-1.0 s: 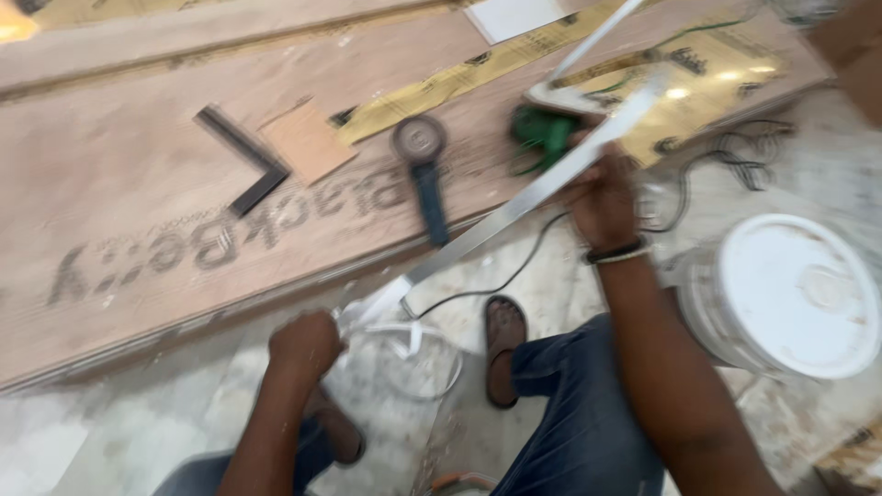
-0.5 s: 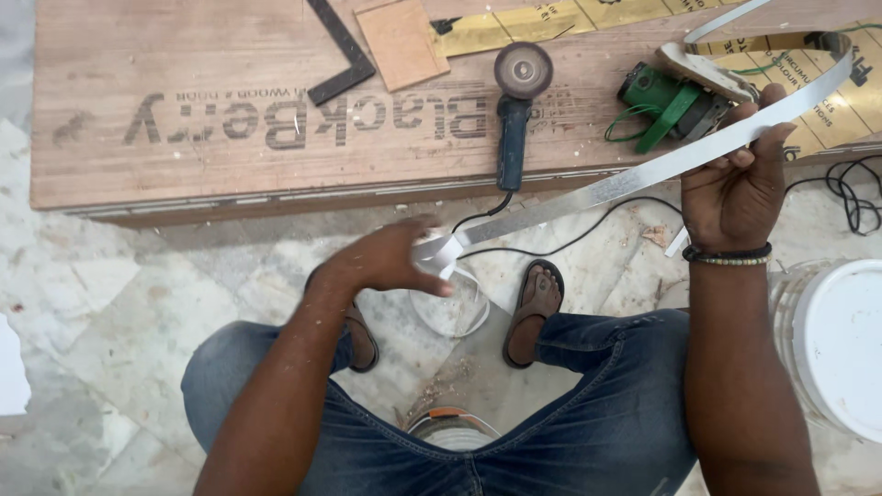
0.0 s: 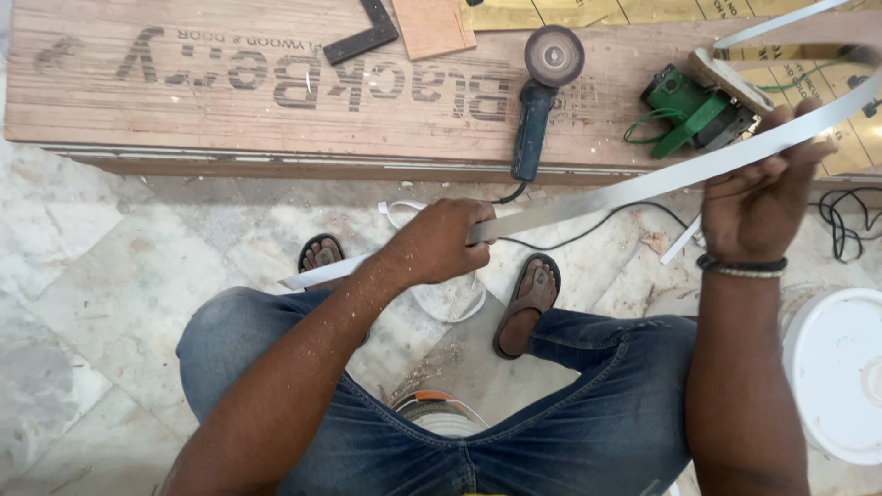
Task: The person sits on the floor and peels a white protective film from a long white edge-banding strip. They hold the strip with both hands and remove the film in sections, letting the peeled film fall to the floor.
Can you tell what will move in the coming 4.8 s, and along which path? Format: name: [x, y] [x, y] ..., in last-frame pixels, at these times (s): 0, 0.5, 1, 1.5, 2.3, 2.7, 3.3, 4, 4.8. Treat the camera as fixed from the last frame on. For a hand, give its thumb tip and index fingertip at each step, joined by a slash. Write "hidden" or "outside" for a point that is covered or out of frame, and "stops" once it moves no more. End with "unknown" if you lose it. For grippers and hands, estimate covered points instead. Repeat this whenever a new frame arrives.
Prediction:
long white edge-banding strip: [661, 180] [626, 149] [631, 168] [647, 166] [627, 156] [625, 147] [631, 143] [529, 165] [462, 171]
white protective film ribbon: hidden hidden hidden hidden [310, 205] [103, 237] [370, 296] stops
left hand: [480, 254]/[482, 237] [504, 237]/[501, 210] [517, 232]/[511, 204] [525, 227]/[515, 183] [219, 217]/[208, 203] [44, 269]/[57, 262] [121, 327]/[130, 327] [321, 267]/[260, 175] [374, 279]/[368, 211]
right hand: [824, 145]/[798, 124] [570, 200]/[551, 174] [647, 180]/[626, 152] [653, 177]/[634, 148] [687, 159]/[675, 131] [711, 143]/[690, 112] [759, 145]/[742, 130] [611, 142]/[589, 151] [527, 124]/[517, 143]

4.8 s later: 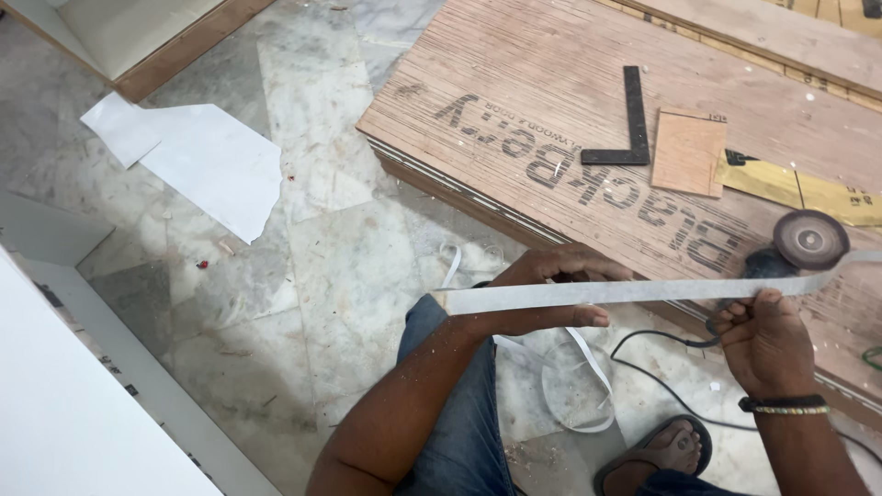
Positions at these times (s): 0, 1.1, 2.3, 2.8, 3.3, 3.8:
long white edge-banding strip: [703, 289] [745, 260] [704, 248] [713, 254] [714, 250] [764, 241]
left hand: [608, 327]/[627, 276] [597, 293]/[586, 262] [592, 278]/[588, 253] stops
right hand: [776, 283]/[754, 294] [719, 325]/[717, 318] [480, 311]/[488, 289] [484, 310]/[490, 287] [482, 321]/[497, 318] [601, 336]/[611, 333]

